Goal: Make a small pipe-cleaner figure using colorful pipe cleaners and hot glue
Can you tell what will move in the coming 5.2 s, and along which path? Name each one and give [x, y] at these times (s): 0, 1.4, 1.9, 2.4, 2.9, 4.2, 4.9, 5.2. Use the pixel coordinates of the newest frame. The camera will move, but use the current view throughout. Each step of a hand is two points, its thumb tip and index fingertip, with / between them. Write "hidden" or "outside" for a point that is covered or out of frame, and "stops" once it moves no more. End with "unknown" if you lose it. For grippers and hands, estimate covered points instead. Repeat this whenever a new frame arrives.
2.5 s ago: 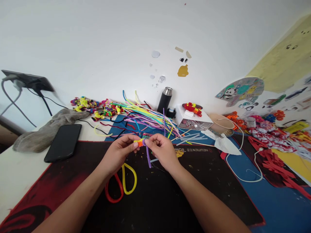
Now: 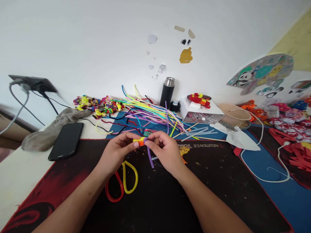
orange, yellow and purple pipe-cleaner figure: [141, 142] [136, 138] [139, 140] [141, 144] [140, 145] [142, 144] stops
left hand: [142, 142]/[140, 139] [135, 136]/[137, 134] [138, 139]/[140, 139] [141, 141]/[141, 142] [141, 142]/[141, 146] [143, 143]/[141, 143] [146, 145]/[141, 142] [146, 145]/[140, 143]

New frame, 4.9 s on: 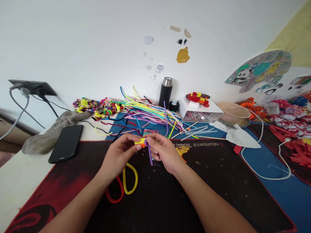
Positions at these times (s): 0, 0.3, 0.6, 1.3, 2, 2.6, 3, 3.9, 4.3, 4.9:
orange, yellow and purple pipe-cleaner figure: [142, 142] [142, 142] [142, 142] [142, 143] [140, 139] [156, 158] [159, 162] [160, 164] stops
left hand: [144, 145]/[140, 142] [144, 145]/[139, 143] [144, 145]/[138, 143] [143, 145]/[139, 144] [139, 139]/[137, 140] [156, 161]/[156, 159] [158, 165]/[159, 163] [160, 166]/[160, 166] stops
right hand: [146, 136]/[144, 139] [146, 137]/[144, 139] [145, 138]/[144, 140] [145, 138]/[144, 141] [152, 130]/[148, 137] [164, 124]/[151, 134] [163, 125]/[148, 134] [161, 126]/[144, 138] stops

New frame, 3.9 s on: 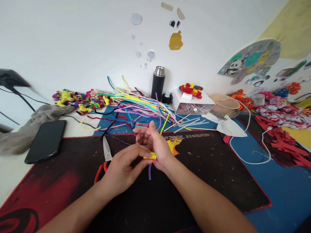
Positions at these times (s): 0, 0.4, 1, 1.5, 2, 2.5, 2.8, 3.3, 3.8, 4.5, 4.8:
orange, yellow and purple pipe-cleaner figure: [152, 157] [152, 157] [152, 158] [152, 158] [153, 158] [153, 158] [152, 158] [152, 156] [129, 131] [125, 130] [124, 130]
left hand: [151, 159]/[152, 159] [151, 159]/[152, 160] [150, 160]/[152, 161] [151, 160]/[151, 161] [151, 160]/[151, 161] [151, 160]/[152, 161] [151, 160]/[152, 161] [150, 159]/[151, 160] [128, 130]/[125, 131] [123, 128]/[123, 128] unknown
right hand: [152, 118]/[134, 132] [152, 118]/[133, 133] [150, 119]/[133, 134] [150, 120]/[133, 134] [149, 120]/[133, 134] [149, 120]/[133, 134] [149, 120]/[133, 134] [149, 118]/[134, 132] [145, 121]/[139, 129] [134, 133]/[134, 135] [145, 123]/[143, 129]

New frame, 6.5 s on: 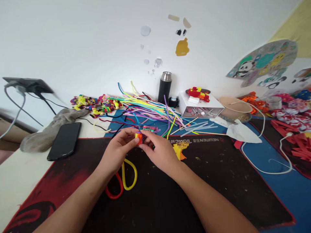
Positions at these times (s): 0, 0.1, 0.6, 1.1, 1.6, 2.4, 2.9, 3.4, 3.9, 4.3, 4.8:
orange, yellow and purple pipe-cleaner figure: [139, 138] [139, 138] [139, 137] [140, 136] [139, 136] [139, 137] [139, 136] [138, 137] [138, 137] [138, 137] [134, 132]
left hand: [141, 137]/[139, 132] [141, 138]/[139, 132] [144, 142]/[141, 130] [145, 141]/[142, 132] [144, 141]/[138, 130] [144, 143]/[138, 132] [144, 143]/[140, 127] [143, 145]/[138, 131] [143, 144]/[139, 131] [143, 144]/[138, 132] [139, 138]/[134, 125]

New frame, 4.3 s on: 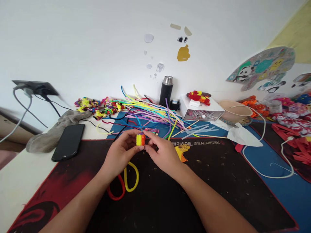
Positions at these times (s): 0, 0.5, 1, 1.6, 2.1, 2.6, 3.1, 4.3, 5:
orange, yellow and purple pipe-cleaner figure: [140, 139] [137, 134] [142, 139] [141, 140] [136, 136] [134, 135] [134, 134] [142, 144] [145, 146]
left hand: [146, 146]/[141, 134] [142, 140]/[137, 128] [145, 146]/[145, 131] [144, 142]/[144, 137] [139, 136]/[139, 132] [138, 134]/[133, 132] [137, 133]/[131, 134] [145, 145]/[144, 143] [149, 147]/[147, 145]
right hand: [146, 146]/[141, 131] [145, 143]/[142, 135] [143, 139]/[142, 135] [142, 143]/[142, 142] [142, 143]/[143, 139] [144, 143]/[143, 139] [144, 145]/[141, 140] [144, 145]/[140, 146] [147, 139]/[146, 145]

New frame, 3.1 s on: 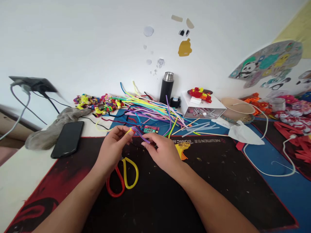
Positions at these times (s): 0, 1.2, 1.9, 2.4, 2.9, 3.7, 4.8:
orange, yellow and purple pipe-cleaner figure: [133, 131] [141, 141] [144, 143] [143, 141] [145, 145] [146, 144] [137, 137]
left hand: [137, 130]/[131, 131] [144, 143]/[144, 141] [148, 145]/[146, 143] [147, 143]/[144, 141] [148, 147]/[147, 145] [147, 147]/[146, 143] [137, 136]/[139, 130]
right hand: [143, 142]/[141, 137] [144, 142]/[139, 143] [147, 137]/[146, 142] [147, 137]/[145, 141] [147, 137]/[147, 144] [147, 134]/[148, 139] [145, 137]/[144, 131]

